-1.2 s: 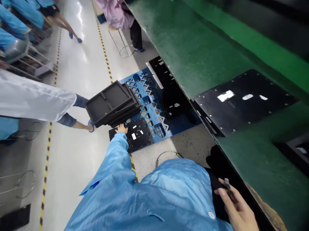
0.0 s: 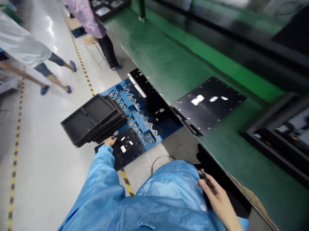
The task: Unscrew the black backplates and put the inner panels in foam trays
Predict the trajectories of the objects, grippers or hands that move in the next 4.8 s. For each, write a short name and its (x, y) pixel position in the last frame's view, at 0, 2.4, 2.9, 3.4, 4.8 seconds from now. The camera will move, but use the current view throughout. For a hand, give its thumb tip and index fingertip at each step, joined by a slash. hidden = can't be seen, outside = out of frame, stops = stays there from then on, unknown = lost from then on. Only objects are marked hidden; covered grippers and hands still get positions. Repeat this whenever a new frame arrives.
slim metal pry tool: (206, 179) hidden outside outside outside
black backplate fixture with torn label: (209, 104) (292, 228) (262, 203) (270, 210) (270, 222)
left hand: (117, 137)/(113, 137) (251, 219)/(272, 229) (248, 217)/outside outside outside

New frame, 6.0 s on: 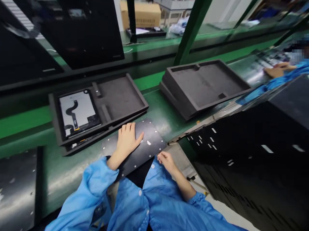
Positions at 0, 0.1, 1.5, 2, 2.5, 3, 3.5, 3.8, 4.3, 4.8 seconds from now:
slim metal pry tool: (160, 155) (159, 156) hidden hidden hidden (157, 151) (156, 142) (155, 136) (153, 122) (185, 45)
black backplate fixture with torn label: (135, 147) (135, 147) hidden hidden (131, 145) (133, 145) (124, 142) (119, 141) (124, 147) (123, 146)
display panel with flex cable: hidden hidden hidden hidden hidden (131, 150) (127, 147) (125, 147) (115, 145) (151, 55)

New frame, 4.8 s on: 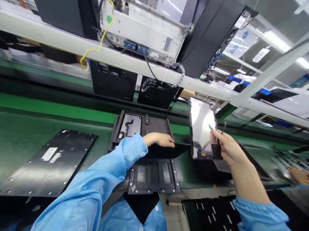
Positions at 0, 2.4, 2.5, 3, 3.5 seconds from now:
slim metal pry tool: (220, 132) (184, 189) (185, 187) (190, 188) (197, 187)
black backplate fixture with torn label: (154, 168) (154, 178) (158, 178) (160, 177) (163, 178)
display panel with flex cable: (203, 129) (159, 130) stops
right hand: (210, 130)/(213, 136) (182, 187)/(181, 180) (182, 186)/(181, 180) (182, 183)/(182, 180) (189, 178)/(187, 174)

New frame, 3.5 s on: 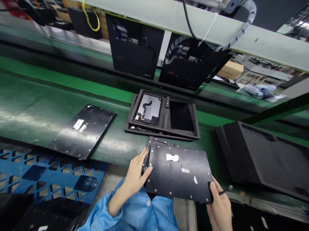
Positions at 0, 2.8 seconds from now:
slim metal pry tool: (221, 193) (102, 178)
black backplate fixture with torn label: (178, 171) (35, 222)
left hand: (149, 167)/(147, 152) outside
right hand: (211, 181)/(209, 174) (89, 188)/(97, 173)

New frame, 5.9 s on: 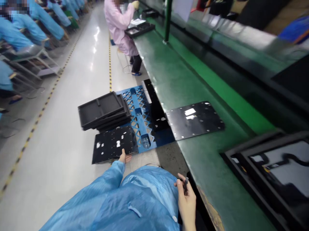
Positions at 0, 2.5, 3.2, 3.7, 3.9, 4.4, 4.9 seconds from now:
slim metal pry tool: (185, 186) hidden outside outside outside outside outside
black backplate fixture with rectangular label: (195, 120) outside outside outside outside outside outside

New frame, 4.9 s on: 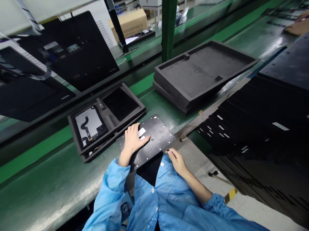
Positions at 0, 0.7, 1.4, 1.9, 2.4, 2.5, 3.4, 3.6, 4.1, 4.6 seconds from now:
slim metal pry tool: (168, 152) (168, 149) (167, 147) (161, 147) (152, 154) (155, 138) hidden hidden (116, 82) (163, 110)
black backplate fixture with rectangular label: (147, 141) (147, 140) (146, 139) (136, 139) (132, 138) (135, 140) (138, 145) (141, 143) (146, 135) (148, 138)
display panel with flex cable: hidden hidden hidden (144, 141) (135, 139) (133, 142) (115, 100) (111, 90) (111, 105) (111, 105)
left hand: (148, 136)/(141, 124) (148, 137)/(141, 123) (151, 150)/(154, 134) (135, 117)/(139, 119) (135, 111)/(139, 113) (135, 111)/(139, 111) (140, 121)/(142, 118) (153, 134)/(150, 131) (159, 136)/(159, 128) (156, 141)/(157, 132)
right hand: (169, 151)/(165, 153) (168, 149)/(166, 154) (167, 149)/(169, 156) (160, 152)/(160, 147) (150, 148)/(143, 148) (146, 141)/(137, 143) unknown

